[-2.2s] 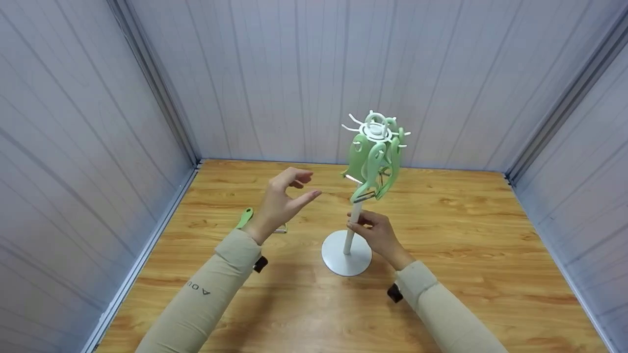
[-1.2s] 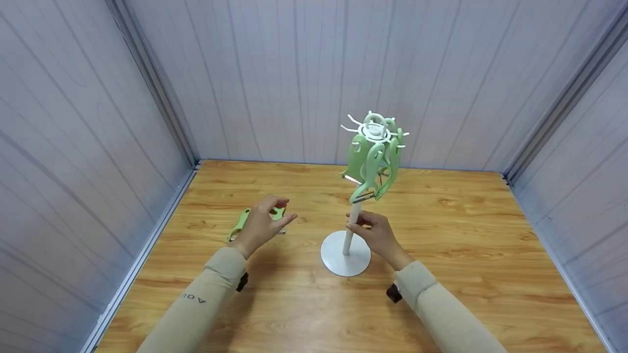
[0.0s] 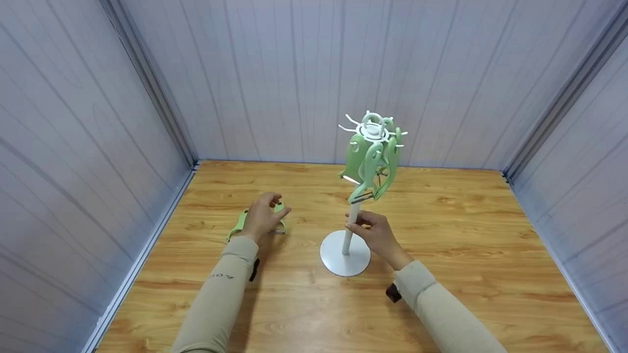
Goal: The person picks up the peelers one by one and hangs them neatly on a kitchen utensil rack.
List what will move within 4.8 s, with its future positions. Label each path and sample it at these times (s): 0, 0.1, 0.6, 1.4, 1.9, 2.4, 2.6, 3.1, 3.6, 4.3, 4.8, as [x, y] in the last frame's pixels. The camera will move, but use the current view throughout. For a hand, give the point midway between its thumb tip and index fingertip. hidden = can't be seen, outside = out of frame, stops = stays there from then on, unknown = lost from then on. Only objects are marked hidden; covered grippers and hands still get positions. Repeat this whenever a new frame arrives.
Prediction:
green Y-shaped peeler: [280, 220] [280, 220] [281, 216] [280, 216] [281, 219] [282, 215] [283, 213] [286, 209] [289, 204] [299, 192] [302, 181]
left hand: [284, 202] [284, 203] [283, 208] [276, 213] [274, 217] [278, 214] [282, 213] [283, 209] [288, 204] [298, 191] [301, 179]

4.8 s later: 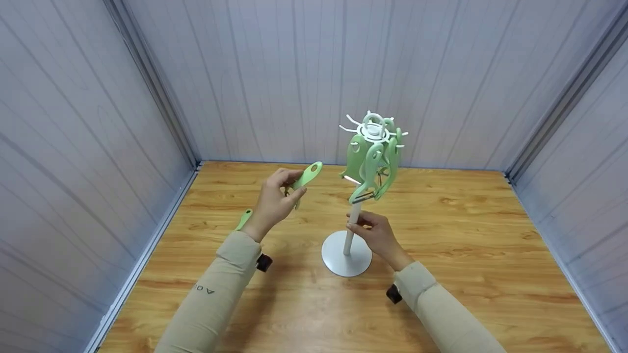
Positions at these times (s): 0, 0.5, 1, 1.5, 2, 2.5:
green Y-shaped peeler: [303, 180] [306, 168] [310, 155] [315, 141] [327, 142] [337, 145]
left hand: [302, 180] [305, 167] [310, 153] [316, 141] [326, 142] [336, 145]

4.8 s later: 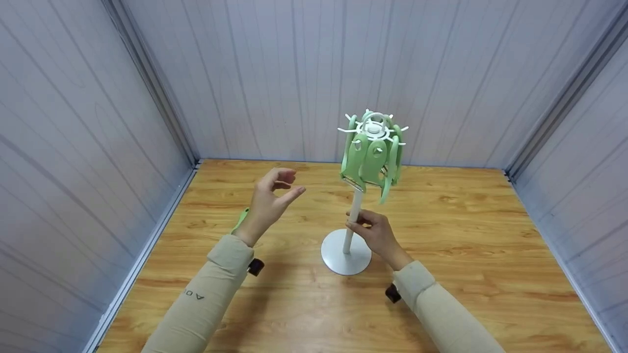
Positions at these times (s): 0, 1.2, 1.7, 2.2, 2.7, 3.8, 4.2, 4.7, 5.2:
green Y-shaped peeler: [241, 220] [241, 220] [241, 220] [243, 223] [244, 221] [246, 221] [255, 211] [264, 208] [275, 200]
left hand: [298, 179] [254, 199] [246, 203] [242, 205] [242, 211] [244, 218] [254, 208] [264, 206] [275, 198]

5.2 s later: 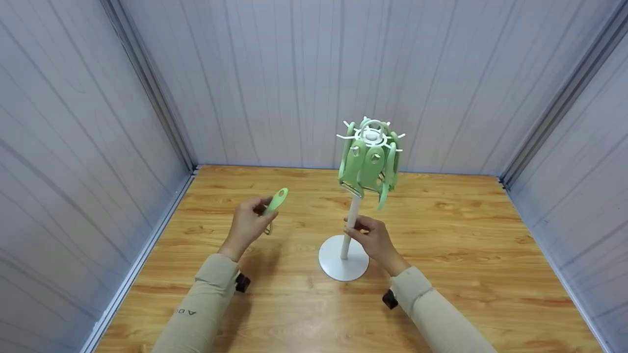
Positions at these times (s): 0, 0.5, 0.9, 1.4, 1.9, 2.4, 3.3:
green Y-shaped peeler: [274, 205] [286, 193] [294, 181] [303, 167] [310, 157] [323, 153] [342, 157]
left hand: [273, 204] [286, 192] [294, 179] [303, 167] [310, 155] [322, 152] [336, 160]

